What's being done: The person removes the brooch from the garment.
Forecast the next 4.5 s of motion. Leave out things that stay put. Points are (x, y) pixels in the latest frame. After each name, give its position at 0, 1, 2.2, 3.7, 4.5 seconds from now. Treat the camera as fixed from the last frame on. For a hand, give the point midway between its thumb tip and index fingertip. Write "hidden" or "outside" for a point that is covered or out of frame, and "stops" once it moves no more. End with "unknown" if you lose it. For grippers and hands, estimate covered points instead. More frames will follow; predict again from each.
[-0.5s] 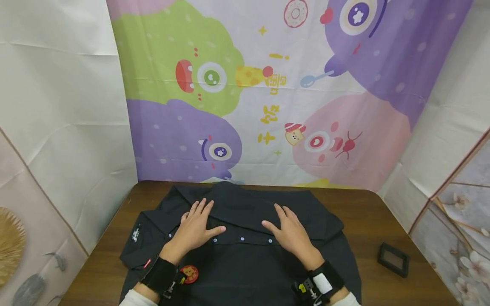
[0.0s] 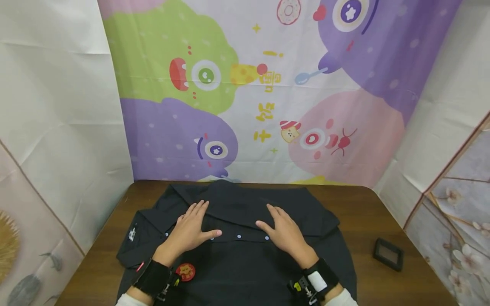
left hand: (215, 212) (210, 219) (207, 231) (205, 240) (203, 242)
right hand: (260, 210) (250, 215) (238, 220) (228, 228) (223, 233)

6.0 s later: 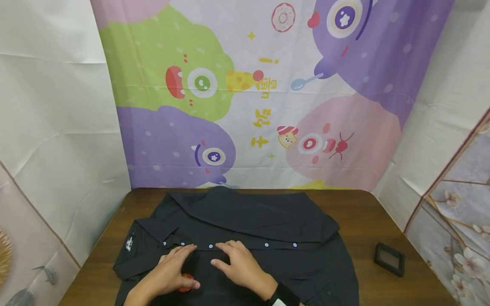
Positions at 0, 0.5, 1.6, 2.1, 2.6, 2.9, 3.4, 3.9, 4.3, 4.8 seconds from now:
left hand: (200, 260) (198, 264) (195, 270) (193, 271) (191, 274) stops
right hand: (213, 248) (209, 251) (196, 267) (194, 269) (192, 271) (191, 273) (188, 275) (187, 277) stops

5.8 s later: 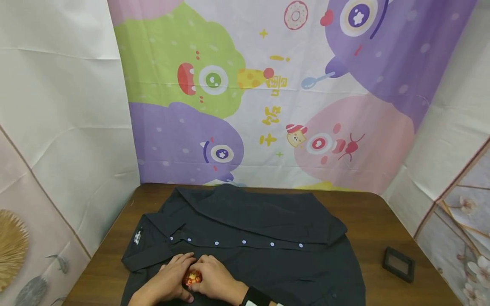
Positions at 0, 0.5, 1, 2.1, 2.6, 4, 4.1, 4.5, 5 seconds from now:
round red and gold brooch: (193, 278) (194, 277) (193, 275) (200, 273) (202, 269) (211, 255) (211, 254) (213, 251) (215, 247)
right hand: (191, 274) (192, 274) (192, 273) (197, 271) (199, 267) (208, 252) (209, 251) (210, 249) (213, 246)

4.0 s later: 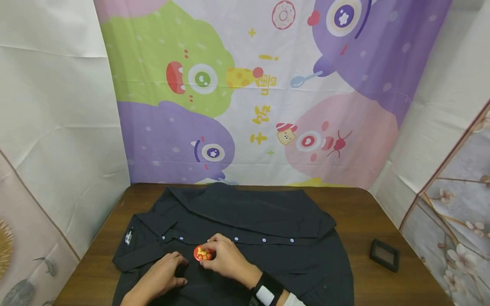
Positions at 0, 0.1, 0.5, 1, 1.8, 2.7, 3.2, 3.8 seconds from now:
round red and gold brooch: (204, 253) (204, 252) (205, 250) (208, 246) (212, 244) stops
left hand: (188, 269) (188, 268) (189, 267) (189, 267) (196, 254) (201, 239) stops
right hand: (200, 251) (201, 250) (202, 248) (205, 244) (209, 242) stops

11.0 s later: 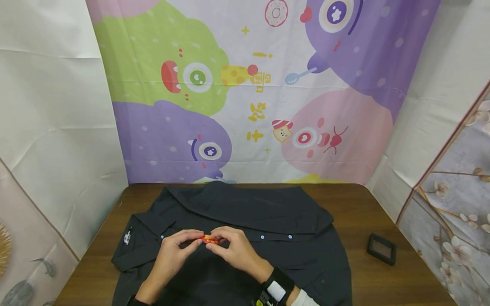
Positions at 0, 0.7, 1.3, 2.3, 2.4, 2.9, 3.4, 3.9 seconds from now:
round red and gold brooch: (211, 239) (212, 241) (213, 241) (215, 238) (215, 238) (217, 235) (219, 235) (221, 235)

